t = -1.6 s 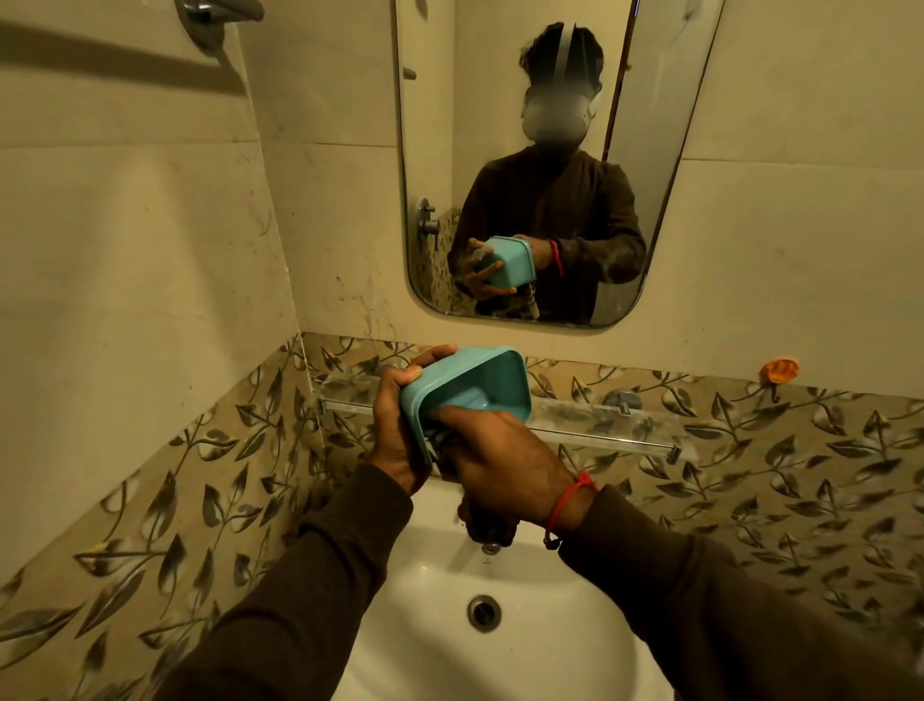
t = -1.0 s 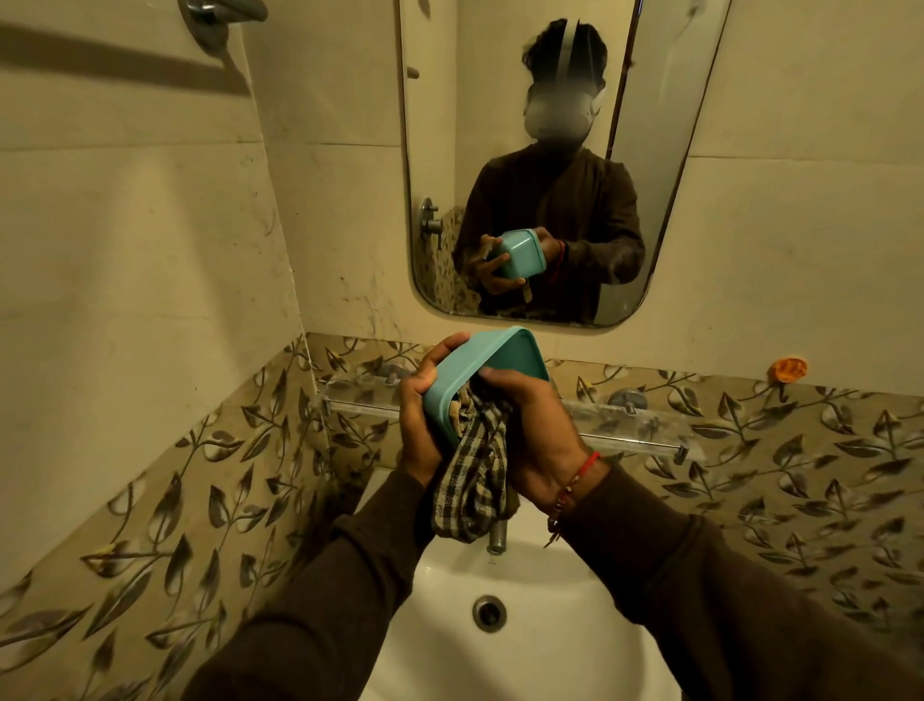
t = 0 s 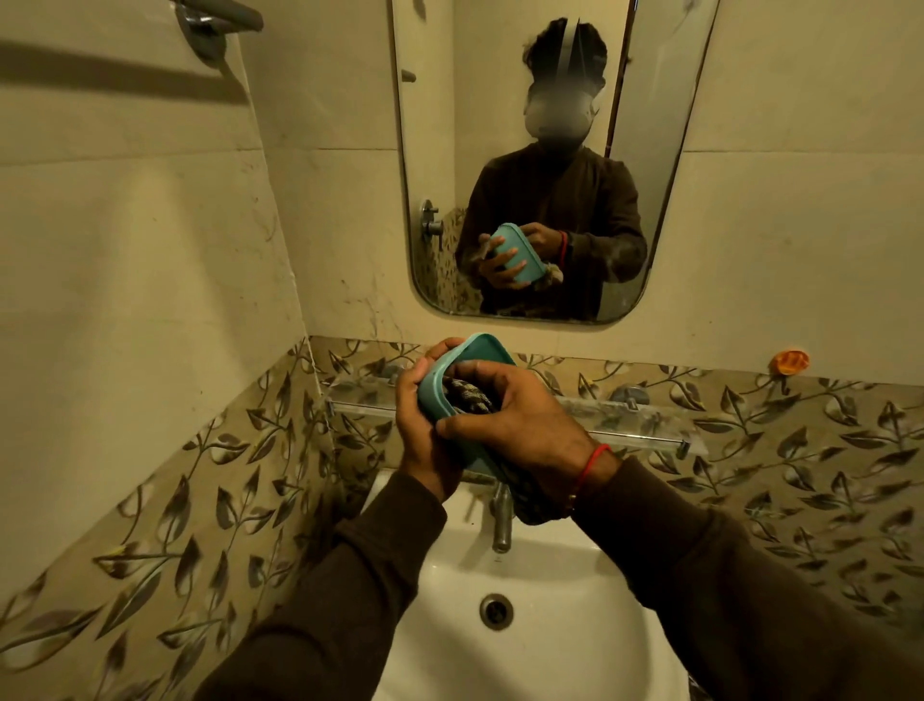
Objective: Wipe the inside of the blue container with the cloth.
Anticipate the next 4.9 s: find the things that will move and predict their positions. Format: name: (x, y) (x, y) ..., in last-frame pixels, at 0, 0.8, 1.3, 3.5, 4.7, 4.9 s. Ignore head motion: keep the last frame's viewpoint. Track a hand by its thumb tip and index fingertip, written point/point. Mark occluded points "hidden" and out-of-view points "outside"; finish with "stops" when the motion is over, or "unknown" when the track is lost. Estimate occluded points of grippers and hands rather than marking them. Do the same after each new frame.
blue plastic container: (466, 396) (490, 451) (479, 443) (442, 426) (494, 409) (495, 410)
checkered cloth: (488, 422) (506, 459) (497, 468) (531, 478) (561, 454) (571, 464)
left hand: (430, 358)/(469, 346) (464, 379)/(525, 411) (454, 377)/(501, 396) (409, 374)/(468, 389) (421, 403)/(441, 377) (437, 409)/(446, 375)
right hand: (441, 426)/(435, 371) (476, 417)/(446, 390) (481, 434)/(465, 386) (511, 408)/(490, 408) (531, 367)/(529, 363) (533, 368)/(535, 363)

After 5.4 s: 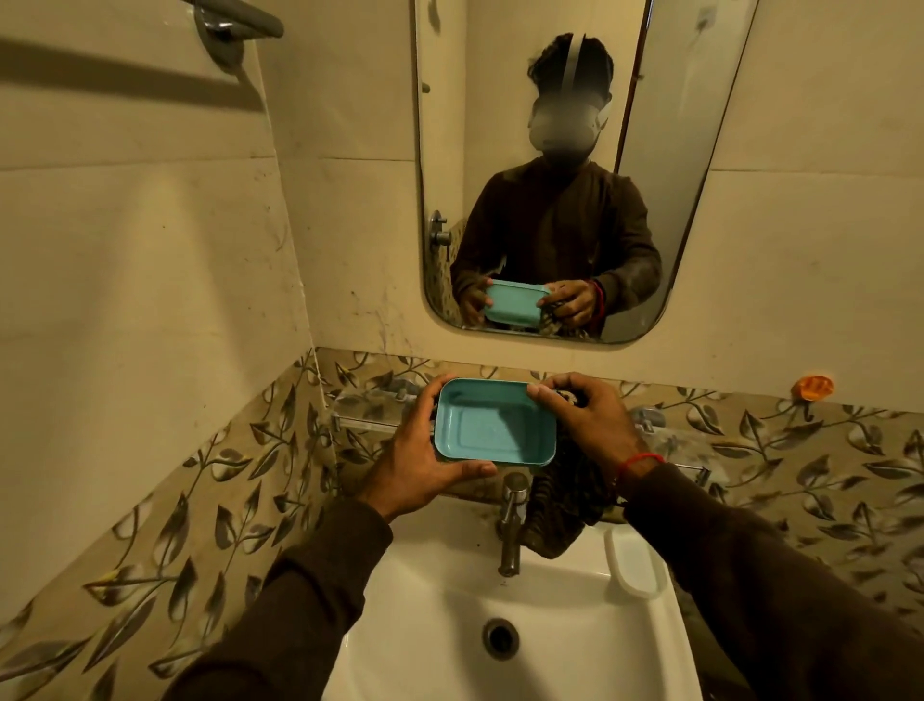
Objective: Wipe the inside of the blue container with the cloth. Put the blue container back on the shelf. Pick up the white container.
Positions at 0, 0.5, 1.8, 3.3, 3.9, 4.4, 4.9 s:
blue plastic container: (495, 422) (443, 389) stops
checkered cloth: (563, 489) (573, 490) (526, 473) (648, 562) (702, 567) (682, 554) (633, 492)
white plastic container: (634, 561) (634, 561) (634, 561) (634, 561) (651, 534) (658, 518) (596, 478)
left hand: (493, 471)/(455, 374) (438, 417)/(420, 360) (505, 435)/(540, 444) (597, 526)/(598, 533) (631, 555)/(607, 552) (623, 537)/(619, 535) (570, 473)/(582, 470)
right hand: (535, 383)/(536, 391) (568, 396)/(557, 408) (547, 414)/(539, 398) (654, 541)/(661, 521) (716, 542)/(724, 535) (701, 523)/(701, 514) (658, 449)/(653, 438)

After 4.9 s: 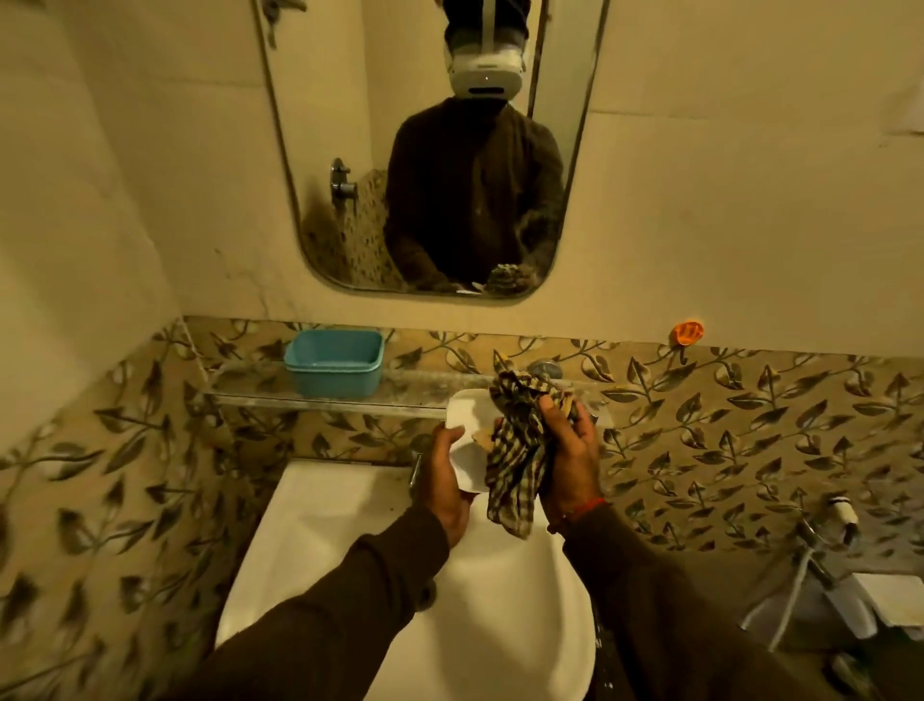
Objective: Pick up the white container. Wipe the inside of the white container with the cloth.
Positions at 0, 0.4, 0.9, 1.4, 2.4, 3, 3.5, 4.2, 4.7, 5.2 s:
checkered cloth: (520, 445) (452, 386) (419, 359) (425, 367) (434, 365) (417, 378) (419, 361) (394, 361) (403, 369) (405, 310)
white plastic container: (472, 438) (410, 385) (409, 368) (410, 338) (413, 331) (411, 308) (402, 334) (375, 310) (401, 314) (409, 335)
left hand: (464, 432)/(479, 428) (381, 351)/(442, 357) (390, 328)/(441, 325) (392, 309)/(450, 313) (396, 294)/(453, 299) (374, 286)/(434, 299) (378, 298)/(434, 300) (335, 282)/(412, 294) (365, 287)/(418, 291) (372, 297)/(429, 293)
right hand: (542, 402)/(540, 391) (465, 355)/(465, 326) (414, 333)/(417, 298) (418, 343)/(404, 307) (424, 307)/(425, 266) (405, 354)/(379, 329) (420, 302)/(423, 276) (377, 390)/(387, 329) (390, 345)/(377, 337) (405, 292)/(406, 263)

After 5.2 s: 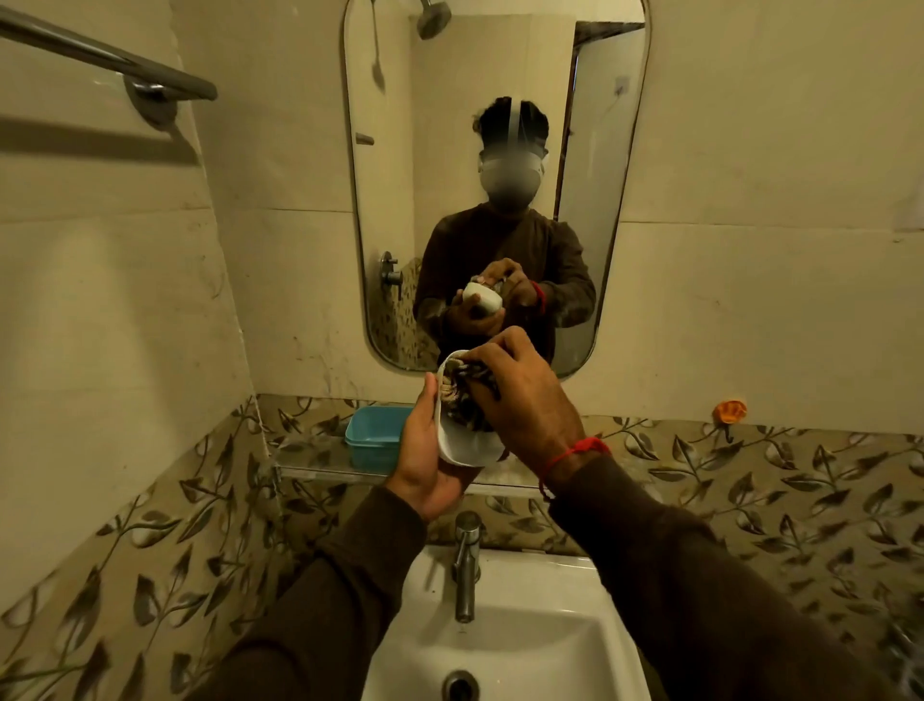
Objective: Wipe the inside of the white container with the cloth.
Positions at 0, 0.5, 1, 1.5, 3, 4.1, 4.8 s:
checkered cloth: (466, 393) (445, 440) (466, 408) (458, 422) (469, 460) (502, 461) (478, 483)
white plastic container: (466, 415) (452, 402) (458, 419) (454, 444) (453, 429) (464, 436) (431, 426)
left hand: (435, 380)/(484, 376) (419, 385)/(477, 393) (430, 379)/(480, 383) (421, 411)/(468, 413) (413, 412)/(481, 426) (454, 393)/(460, 373) (388, 393)/(393, 390)
right hand: (467, 377)/(467, 352) (451, 440)/(428, 413) (477, 417)/(468, 374) (463, 412)/(455, 400) (470, 438)/(460, 427) (493, 439)/(476, 417) (487, 456)/(484, 447)

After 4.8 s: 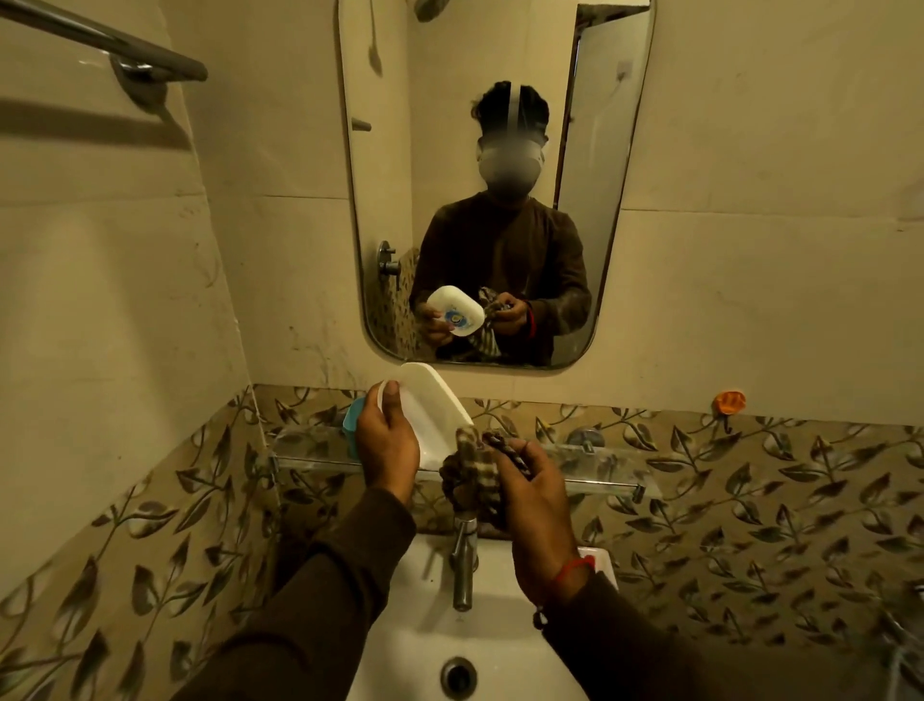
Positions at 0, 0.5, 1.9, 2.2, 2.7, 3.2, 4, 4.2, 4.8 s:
checkered cloth: (476, 474) (491, 424) (466, 490) (495, 455) (485, 467) (456, 485) (460, 448) (456, 467) (561, 411)
white plastic container: (429, 416) (500, 537) (461, 534) (478, 513) (480, 494) (460, 446) (457, 432) (457, 434) (459, 458)
left hand: (386, 383)/(391, 380) (475, 482)/(482, 476) (419, 431)/(507, 441) (467, 466)/(494, 464) (434, 436)/(488, 443) (428, 416)/(486, 437) (427, 400)/(474, 415) (424, 403)/(468, 415) (420, 429)/(448, 427)
right hand: (486, 447)/(483, 437) (504, 409)/(500, 388) (471, 467)/(452, 445) (492, 443)/(489, 413) (490, 458)/(485, 425) (459, 482)/(444, 463) (461, 463)/(462, 417) (454, 487)/(451, 454) (587, 392)/(541, 378)

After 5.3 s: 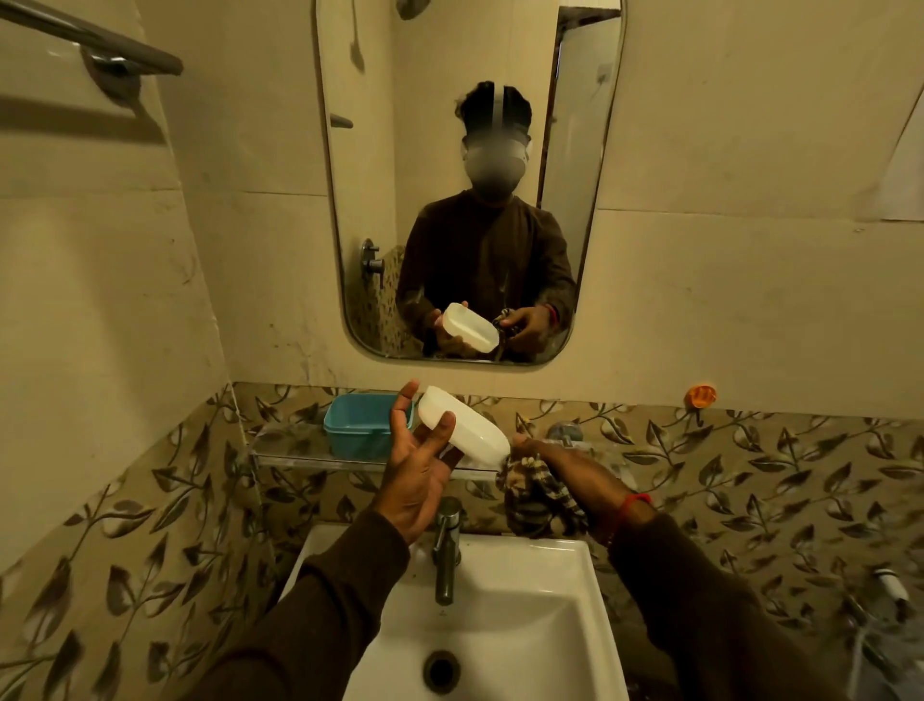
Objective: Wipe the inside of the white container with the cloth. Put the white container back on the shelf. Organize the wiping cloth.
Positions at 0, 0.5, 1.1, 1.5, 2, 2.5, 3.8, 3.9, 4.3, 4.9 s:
checkered cloth: (540, 497) (534, 493) (521, 486) (518, 484) (519, 488) (514, 475) (459, 588) (440, 588) (378, 553) (373, 560)
white plastic container: (463, 428) (483, 423) (482, 426) (478, 432) (473, 438) stops
left hand: (454, 422)/(424, 382) (474, 443)/(455, 396) (467, 448)/(469, 389) (460, 448)/(462, 402) (458, 454)/(457, 411) (459, 424)/(463, 381) (452, 565)/(434, 552) (452, 570)/(434, 550) (374, 530)/(375, 519) (347, 538)/(372, 546)
right hand: (518, 433)/(511, 467) (523, 418)/(517, 435) (515, 436)/(513, 457) (504, 440)/(518, 441) (496, 445)/(512, 448) (503, 419)/(506, 448) (476, 539)/(479, 527) (464, 537)/(464, 523) (393, 522)/(397, 492) (387, 516)/(380, 531)

